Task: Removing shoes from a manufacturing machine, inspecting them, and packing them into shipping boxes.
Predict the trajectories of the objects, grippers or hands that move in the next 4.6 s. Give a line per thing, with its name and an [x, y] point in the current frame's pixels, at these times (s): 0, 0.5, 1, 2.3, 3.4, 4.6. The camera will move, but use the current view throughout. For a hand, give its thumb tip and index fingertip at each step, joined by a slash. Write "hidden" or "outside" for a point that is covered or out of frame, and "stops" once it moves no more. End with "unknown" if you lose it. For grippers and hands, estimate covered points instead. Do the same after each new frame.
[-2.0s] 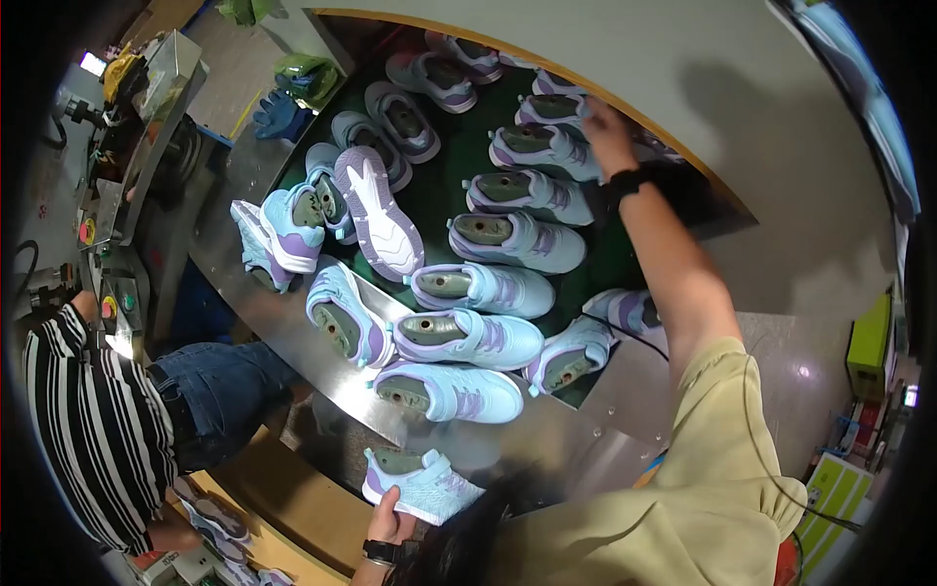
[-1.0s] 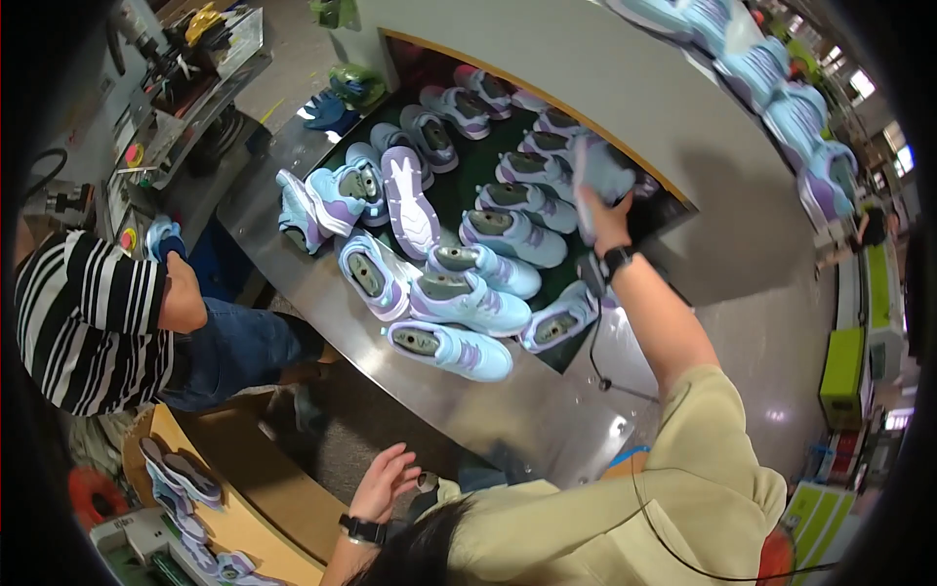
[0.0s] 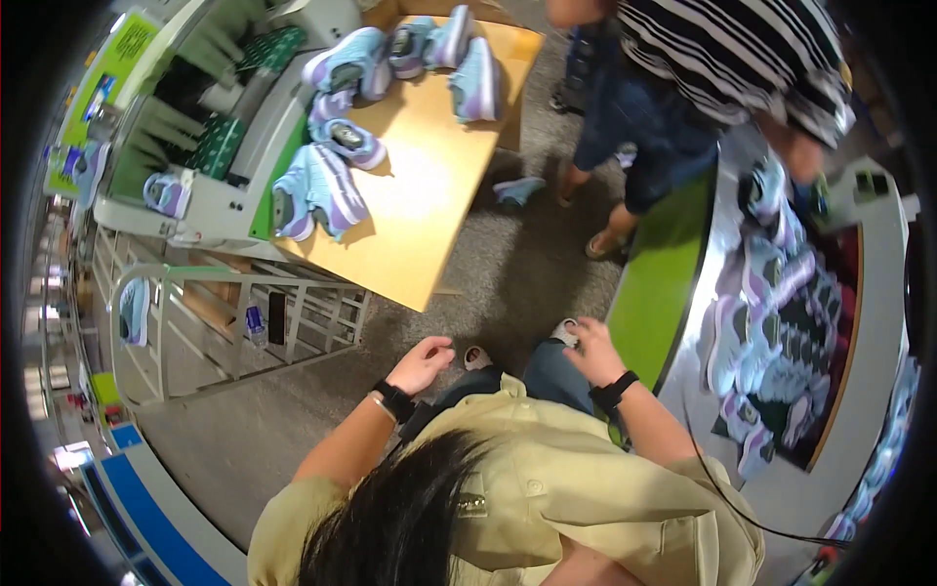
light blue and purple sneaker: [474, 81] [479, 85] [419, 169] [189, 158] [185, 140] [185, 140]
light blue and purple sneaker: [451, 40] [451, 40] [462, 27] [228, 52] [234, 40] hidden
light blue and purple sneaker: [359, 62] [359, 62] [359, 62] [359, 62] [359, 99] [293, 36]
light blue and purple sneaker: [329, 64] [329, 64] [329, 64] [329, 64] [366, 61] outside
left hand: [450, 353]/[451, 343] [440, 149]/[432, 146] [438, 205]/[397, 183] [188, 134]/[181, 152] [388, 134]/[340, 132] [305, 66]/[296, 80]
right hand: [569, 348]/[572, 326] [471, 111]/[501, 72] [430, 68]/[432, 33] [252, 63]/[247, 57] [390, 78]/[399, 64] outside

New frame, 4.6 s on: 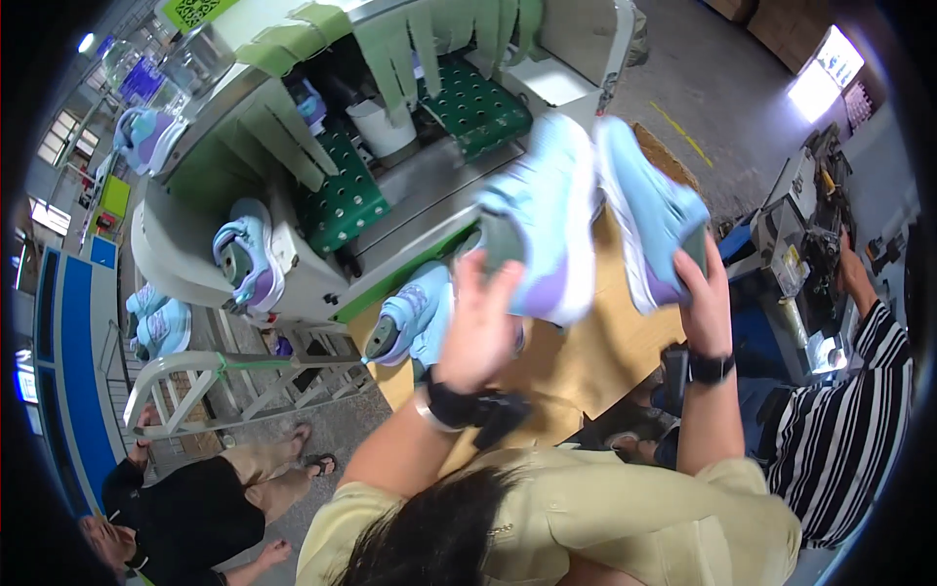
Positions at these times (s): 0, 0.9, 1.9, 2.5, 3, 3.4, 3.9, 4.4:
light blue and purple sneaker: hidden [549, 308] [550, 345] stops
light blue and purple sneaker: [542, 220] [297, 167] [297, 167] hidden hidden hidden hidden hidden
light blue and purple sneaker: [651, 212] [442, 85] [442, 85] [442, 85] hidden hidden hidden hidden
light blue and purple sneaker: [249, 256] [249, 256] [166, 296] [101, 258] [123, 211] [137, 251] hidden hidden
light blue and purple sneaker: [149, 139] [149, 139] [149, 139] [149, 139] [149, 139] [149, 139] [164, 134] [117, 202]
light blue and purple sneaker: hidden [608, 257] [614, 272] [597, 294] [598, 295] [588, 288] [595, 294] [599, 294]
left hand: [524, 279]/[495, 254] [399, 349]/[382, 325] [168, 320]/[148, 280] [82, 256]/[91, 263] [122, 203]/[114, 231] [140, 196]/[137, 199] [156, 101]/[157, 100] [104, 182]/[98, 176]
right hand: [681, 254]/[685, 220] [562, 348]/[579, 304] [607, 280]/[637, 249] [597, 316]/[617, 281] [607, 328]/[624, 289] [611, 334]/[629, 296] [607, 323]/[623, 285] [614, 323]/[631, 288]

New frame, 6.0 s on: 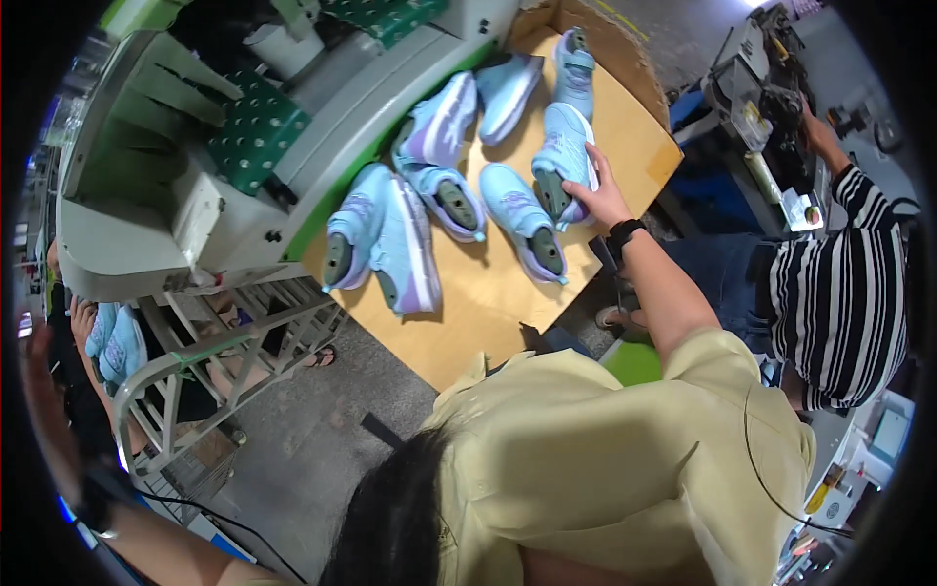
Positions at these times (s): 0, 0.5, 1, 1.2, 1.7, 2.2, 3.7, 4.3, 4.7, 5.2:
light blue and purple sneaker: [564, 158] [590, 200] [607, 224] [607, 224] [607, 224] hidden [577, 208] [566, 206] [597, 186] [400, 4]
light blue and purple sneaker: [574, 70] [574, 70] [574, 70] [574, 70] [574, 70] [575, 86] [221, 122] [221, 122] [221, 122] hidden
light blue and purple sneaker: hidden hidden [549, 165] [538, 168] [591, 127] [627, 190] hidden hidden outside hidden
light blue and purple sneaker: [406, 246] [406, 246] [406, 246] [406, 246] [406, 246] [406, 246] [406, 246] [423, 276] [430, 312] [233, 121]
light blue and purple sneaker: hidden hidden hidden hidden hidden hidden hidden [594, 119] [594, 119] [578, 108]
right hand: [565, 185]/[587, 144] [571, 225]/[589, 182] [640, 189]/[620, 187] [595, 160]/[588, 141] [680, 145]/[676, 122] [621, 220]/[652, 188] [599, 232]/[614, 200] [571, 237]/[594, 199] [619, 205]/[623, 185] [418, 13]/outside

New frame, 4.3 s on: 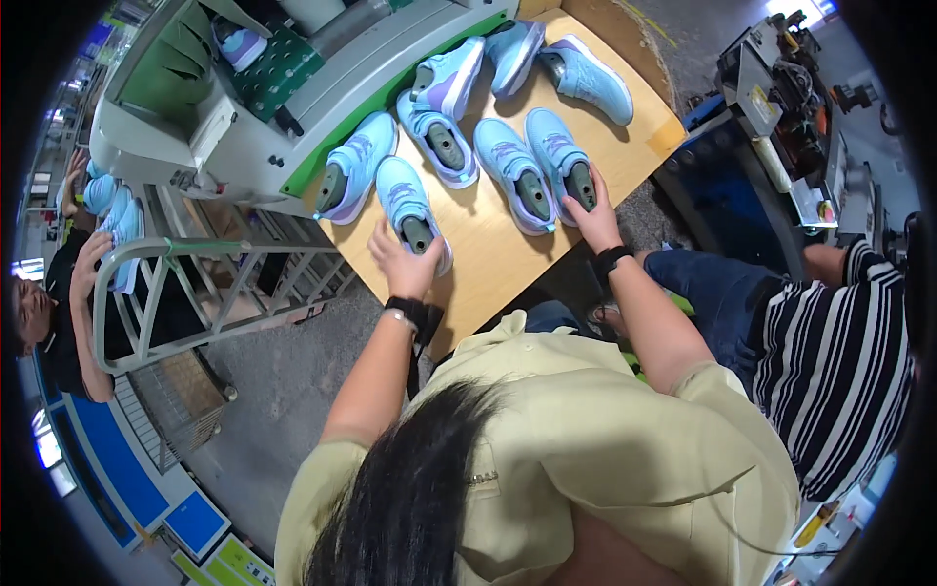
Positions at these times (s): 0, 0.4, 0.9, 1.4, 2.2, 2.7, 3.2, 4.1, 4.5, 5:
light blue and purple sneaker: [514, 174] [514, 174] [514, 174] [514, 174] [514, 174] [521, 199] [471, 19] outside outside outside
light blue and purple sneaker: [561, 161] [588, 136] outside outside hidden hidden hidden hidden hidden hidden
light blue and purple sneaker: [410, 212] [401, 230] [255, 50] [236, 44] [236, 44] [236, 44] [236, 44] hidden hidden hidden
light blue and purple sneaker: [589, 78] [589, 78] [581, 74] [576, 72] [528, 264] [414, 247] [287, 110] [277, 63] [255, 34] [255, 34]
left hand: [439, 240]/[397, 221] [393, 252]/[377, 209] [289, 53]/[244, 50] [338, 256]/[335, 235] [476, 325]/[494, 262] [445, 293]/[394, 253] [297, 138]/[244, 99] [297, 67]/[236, 64] [414, 121]/[377, 68] [331, 154]/[297, 115]
right hand: [566, 197]/[593, 163] [612, 160]/[621, 146] outside [584, 96]/[607, 67] [581, 206]/[564, 183] [539, 243]/[558, 193] [506, 47]/[526, 1] outside [566, 87]/[585, 82] [455, 38]/[476, 10]

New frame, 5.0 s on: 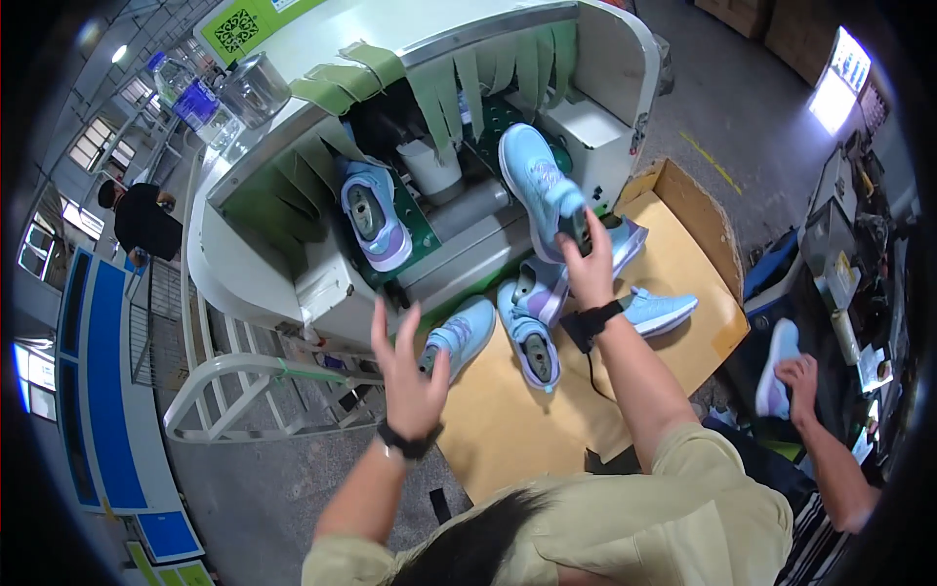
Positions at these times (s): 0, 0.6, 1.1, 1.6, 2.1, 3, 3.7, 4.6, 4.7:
light blue and purple sneaker: [545, 190] [501, 132] [501, 132] [501, 132] hidden hidden hidden hidden hidden
light blue and purple sneaker: [651, 311] [651, 311] [668, 362] [662, 400] [510, 430] [476, 380] [366, 197] stops
light blue and purple sneaker: hidden [585, 301] [586, 327] [607, 358] [456, 434] [463, 438] stops
light blue and purple sneaker: [530, 341] [530, 341] [530, 341] [530, 341] [530, 341] [571, 353] [512, 148] stops
light blue and purple sneaker: [543, 289] [543, 289] [543, 289] [543, 289] [543, 289] [543, 289] [543, 289] [545, 417] [525, 416]
left hand: [440, 350]/[414, 309] [475, 414]/[469, 387] [558, 324]/[605, 317] [590, 350]/[575, 341] [477, 464]/[439, 437] [472, 401]/[457, 353] [481, 316]/[485, 277] [512, 446]/[477, 400] [515, 457]/[473, 403]
right hand: [561, 237]/[583, 209] [582, 362]/[590, 333] [691, 345]/[684, 339] [652, 419]/[684, 388] [509, 425]/[520, 392] [608, 379]/[622, 331] [632, 318]/[642, 296] [566, 448]/[589, 390] [555, 451]/[575, 390]

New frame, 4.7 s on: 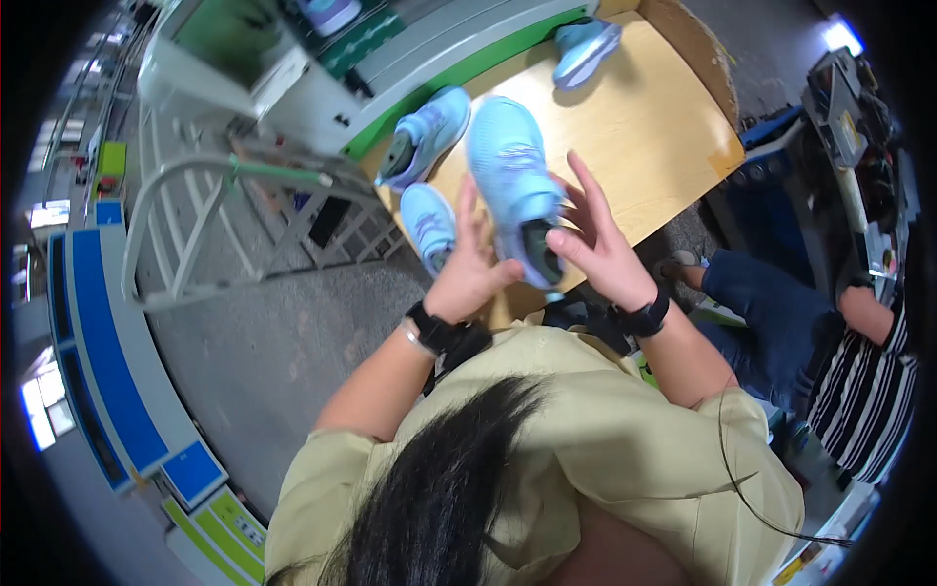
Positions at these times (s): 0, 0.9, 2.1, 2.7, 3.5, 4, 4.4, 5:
light blue and purple sneaker: [515, 188] [367, 31] outside outside hidden hidden hidden hidden
light blue and purple sneaker: hidden [543, 233] outside outside outside outside outside hidden
light blue and purple sneaker: [586, 51] [586, 51] [586, 51] [550, 143] [547, 202] [425, 96] [359, 28] [348, 16]
light blue and purple sneaker: hidden hidden [674, 59] [653, 152] [602, 196] [599, 202] [615, 169] outside
left hand: [508, 243]/[453, 186] [375, 10]/[344, 21] [531, 60]/[510, 8] [492, 168]/[501, 117] [551, 257]/[515, 200] [435, 149]/[373, 99] [384, 56]/[320, 35] [385, 26]/[311, 20]
right hand: [555, 227]/[571, 160] [570, 268]/[581, 220] [662, 46]/[668, 44] [648, 168]/[682, 161] [585, 243]/[629, 200] [587, 246]/[627, 205] [633, 194]/[650, 163] outside

